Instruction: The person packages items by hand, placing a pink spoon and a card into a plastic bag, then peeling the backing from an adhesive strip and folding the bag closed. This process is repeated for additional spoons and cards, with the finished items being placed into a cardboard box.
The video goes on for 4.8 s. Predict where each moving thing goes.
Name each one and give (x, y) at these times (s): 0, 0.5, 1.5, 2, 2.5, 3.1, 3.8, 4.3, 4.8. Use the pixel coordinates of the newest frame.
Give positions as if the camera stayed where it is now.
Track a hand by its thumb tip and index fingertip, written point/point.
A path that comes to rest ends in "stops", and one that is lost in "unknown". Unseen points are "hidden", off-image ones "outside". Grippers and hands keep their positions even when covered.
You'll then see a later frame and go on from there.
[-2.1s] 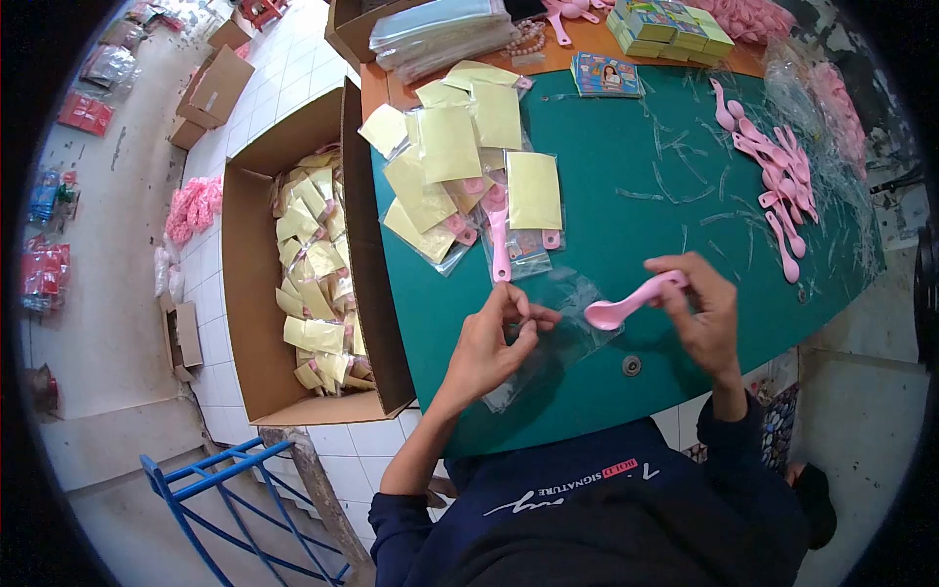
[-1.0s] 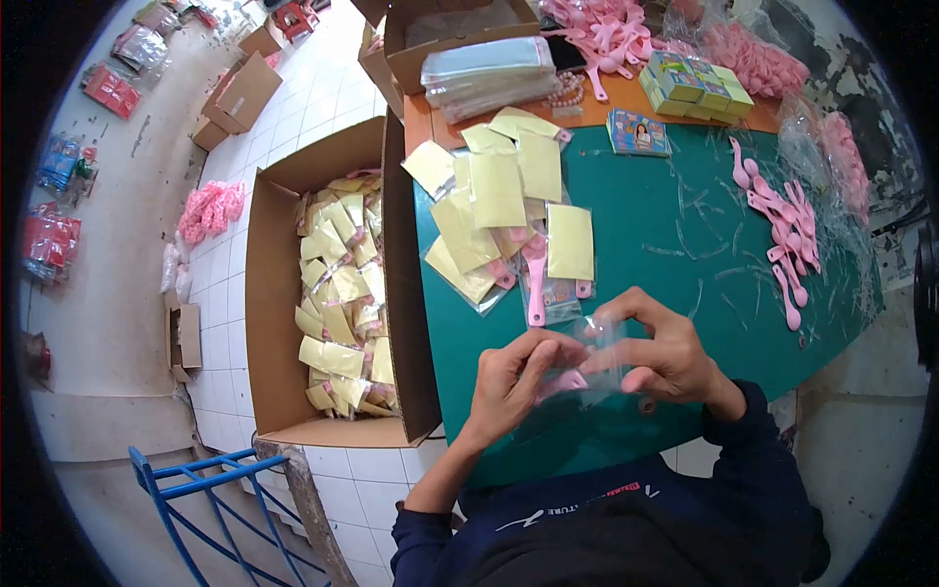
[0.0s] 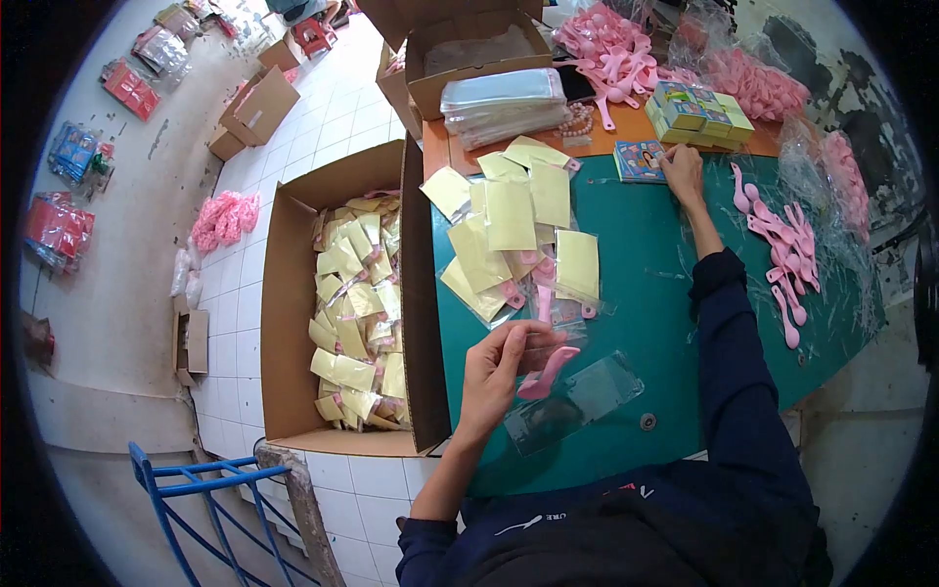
pink plastic spoon: (547, 373) (551, 378) (565, 373) (579, 387) (578, 390) (575, 408) (571, 425) (568, 430) (575, 441)
clear plastic bag: (549, 360) (552, 361) (575, 362) (585, 373) (578, 377) (544, 399) (545, 400) (549, 406) (553, 414)
printed card with yellow back: (641, 160) (632, 223) (633, 322) (599, 360) (574, 372) (540, 389) (543, 392) (545, 394) (548, 403)
left hand: (521, 327)/(548, 328) (524, 334)/(552, 337) (551, 331)/(574, 337) (578, 359)/(586, 328) (535, 408)/(513, 339) (525, 448)/(503, 410) (537, 472)/(518, 431) (538, 468)/(526, 433) (528, 478)/(538, 466)
right hand: (660, 156)/(669, 149) (667, 214)/(656, 202) (672, 303)/(661, 291) (629, 358)/(622, 344) (607, 371)/(618, 366) (569, 458)/(556, 434) (553, 490)/(553, 479) (752, 258)/(747, 244) (580, 456)/(581, 444)

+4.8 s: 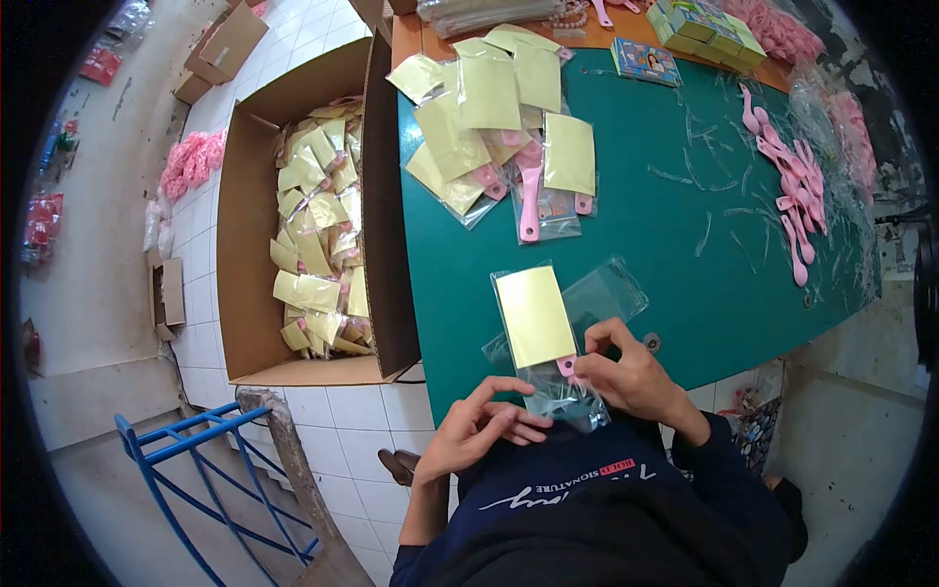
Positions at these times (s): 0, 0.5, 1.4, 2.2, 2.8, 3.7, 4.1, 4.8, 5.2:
pink plastic spoon: (566, 364) (570, 374) (563, 374) (556, 130) stops
clear plastic bag: (540, 330) (535, 337) (520, 337) (541, 88) stops
printed card with yellow back: (536, 316) (531, 328) (519, 332) (541, 84) stops
pink plastic spoon: (795, 251) (795, 251) (795, 251) (797, 256) (797, 230) (619, 296) (580, 324) (577, 381) (538, 316)
clear plastic bag: (596, 299) (596, 299) (596, 299) (590, 310) (595, 311) (608, 309) (587, 300) (578, 386) (557, 297)
printed card with yellow back: (646, 62) (646, 62) (646, 62) (646, 62) (646, 62) (646, 62) (646, 62) (650, 59) (631, 164)
left hand: (513, 409)/(525, 394) (535, 397)/(526, 388) (528, 389)/(510, 352) (583, 304)/(589, 275) (588, 306)/(577, 282) (594, 298)/(600, 268) (557, 288)/(588, 294) (524, 363)/(568, 363) (515, 264)/(543, 267)
right hand: (576, 383)/(577, 367) (581, 380)/(583, 369) (570, 356)/(560, 321) (794, 271)/(806, 259) (792, 228)/(798, 211) (649, 267)/(663, 239) (677, 156)/(640, 140) (673, 58)/(679, 52) (680, 146)/(661, 119)

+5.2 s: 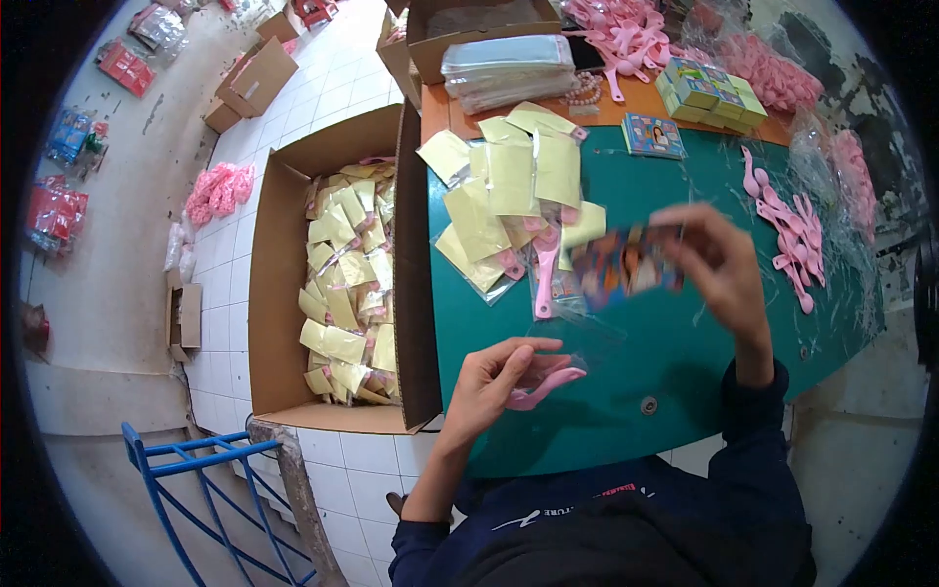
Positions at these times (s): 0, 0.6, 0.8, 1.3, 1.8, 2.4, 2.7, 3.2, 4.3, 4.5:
pink plastic spoon: (547, 386) (588, 416) (587, 413) (552, 375) (546, 399) (544, 402) (542, 405) (544, 398) (555, 398) (553, 398)
clear plastic bag: (565, 367) (596, 405) (587, 395) (558, 364) (517, 374) (517, 376) (517, 380) (520, 375) stops
printed card with yellow back: (628, 266) (596, 391) (593, 382) (559, 355) (515, 361) (515, 363) (515, 364) (515, 359) (521, 365) (519, 366)
left hand: (529, 345)/(553, 345) (586, 396)/(581, 338) (555, 417)/(544, 340) (511, 404)/(474, 353) (517, 444)/(494, 400) (523, 438)/(484, 391) (523, 437)/(476, 391) (523, 437)/(512, 403) (527, 425)/(521, 423) (519, 420)/(511, 416)
right hand: (671, 246)/(655, 223) (607, 400)/(604, 384) (620, 381)/(625, 365) (595, 388)/(602, 367) (551, 452)/(546, 440) (539, 456)/(538, 446) (550, 467)/(547, 456) (765, 255)/(758, 233) (565, 390)/(567, 390) (563, 390)/(567, 390)

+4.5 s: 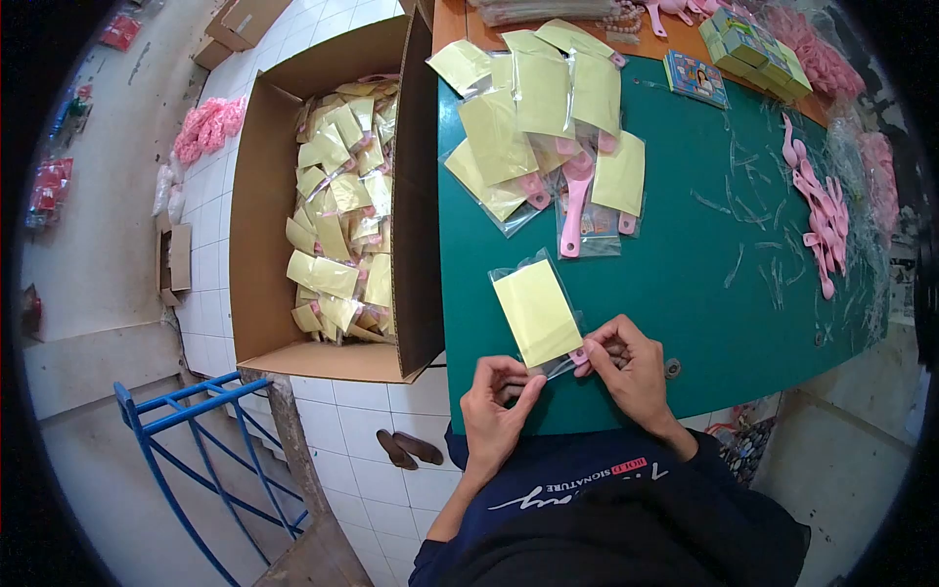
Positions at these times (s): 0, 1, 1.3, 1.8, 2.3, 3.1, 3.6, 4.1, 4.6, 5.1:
clear plastic bag: (538, 316) (548, 128) hidden hidden hidden hidden hidden hidden hidden hidden
printed card with yellow back: (537, 311) (548, 125) hidden hidden hidden hidden hidden hidden hidden hidden
pile of yellow-backed spoon packets: (534, 122) (533, 106) (534, 74) (543, 82) (574, 40) (350, 134) stops
packet with pink spoon and colorful card: (585, 213) (585, 213) (585, 213) (585, 213) (585, 213) (585, 213) (532, 245) (320, 231) (344, 230) (344, 230)
yellow-backed spoon packet: hidden hidden hidden hidden hidden (592, 86) (540, 210) (311, 242) (331, 261) (331, 261)
left hand: (535, 375)/(526, 370) (519, 113)/(443, 82) (522, 48)/(475, 36) (529, 45)/(509, 33) (569, 3)/outside (302, 175)/(292, 172) (545, 237)/(525, 182) (305, 211)/(291, 209) (311, 188)/(306, 174) (408, 70)/(410, 69)
right hand: (587, 344)/(591, 345) (542, 162)/(627, 96) (538, 64)/(581, 28) (548, 44)/(573, 18) outside (550, 158)/(562, 90) (545, 248)/(566, 150) (773, 166)/(770, 137) (888, 154)/(883, 147) (641, 5)/outside

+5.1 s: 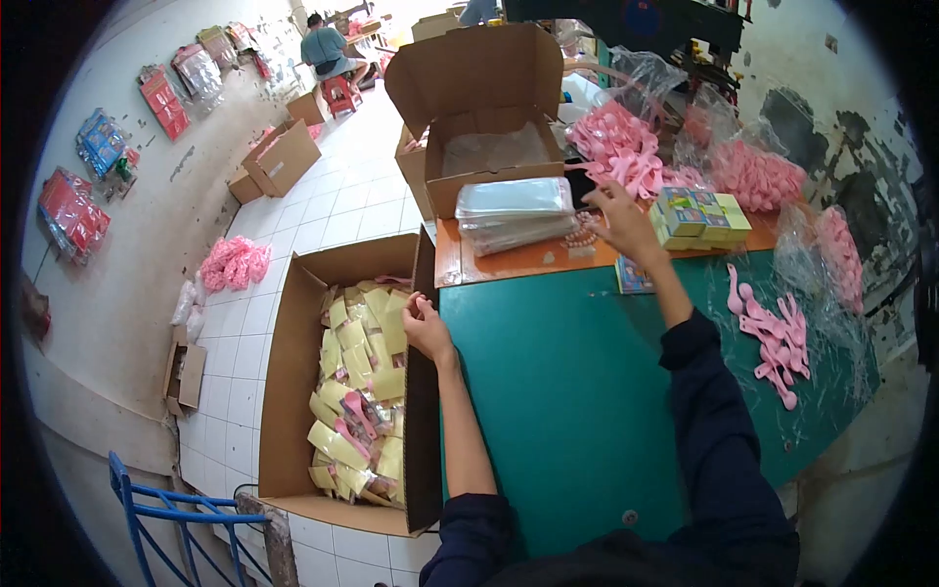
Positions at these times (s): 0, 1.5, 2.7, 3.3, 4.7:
thin stack of clear plastic bags: hidden (514, 192) (539, 191) stops
left hand: (417, 298)/(419, 296) (555, 213)/(546, 171) (545, 191)/(542, 181) (548, 194)/(541, 180) (555, 206)/(550, 179)
right hand: (588, 229)/(589, 200) (557, 180)/(562, 180) (565, 200)/(563, 172) (565, 199)/(562, 174) (571, 206)/(565, 177)

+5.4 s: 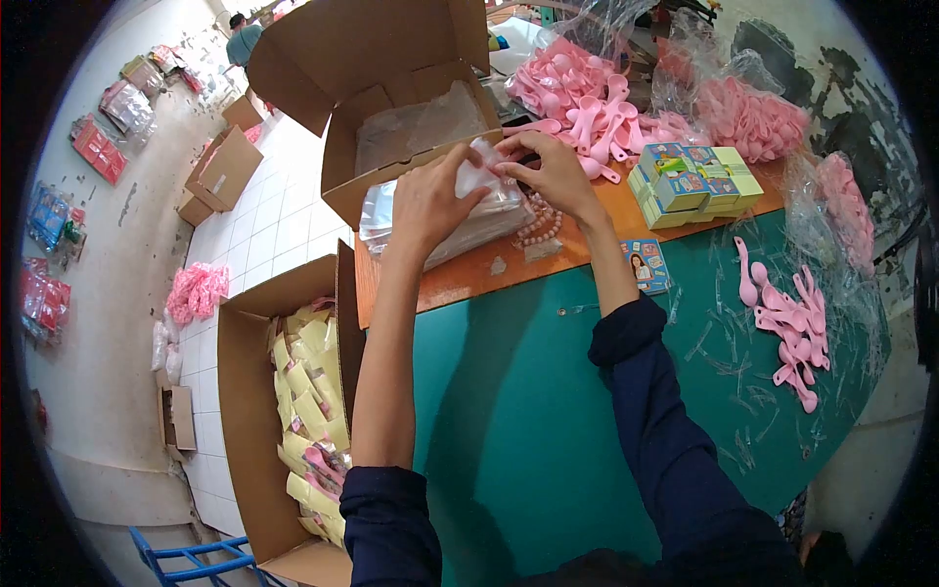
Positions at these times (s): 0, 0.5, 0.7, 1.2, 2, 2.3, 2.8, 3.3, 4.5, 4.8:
thin stack of clear plastic bags: (467, 182) (448, 141) (313, 236) (550, 531) stops
bunch of pink plastic spoons: (789, 323) (789, 323) (789, 323) (795, 337) (749, 420) stops
pink plastic spoon: hidden hidden hidden hidden (700, 384) (700, 384) (676, 375) (709, 470) (572, 575) (563, 570)
clear plastic bag: hidden hidden hidden hidden hidden (561, 525) (567, 530) (560, 534) (566, 549) (569, 551)
left hand: (492, 188)/(471, 160) (440, 141)/(422, 134) (297, 216)/(304, 201) (589, 506)/(579, 481) (590, 506)/(588, 497) (585, 507)/(577, 501) (570, 515)/(570, 506) (569, 530)/(570, 506) (563, 547)/(566, 507) (546, 559)/(552, 517)
right hand: (497, 170)/(498, 148) (480, 154)/(479, 111) (512, 182)/(503, 111) (788, 347)/(793, 316) (823, 374)/(803, 337) (851, 258)/(842, 246) (683, 375)/(677, 358) (725, 442)/(723, 418) (607, 559)/(580, 527) (618, 548)/(598, 522)

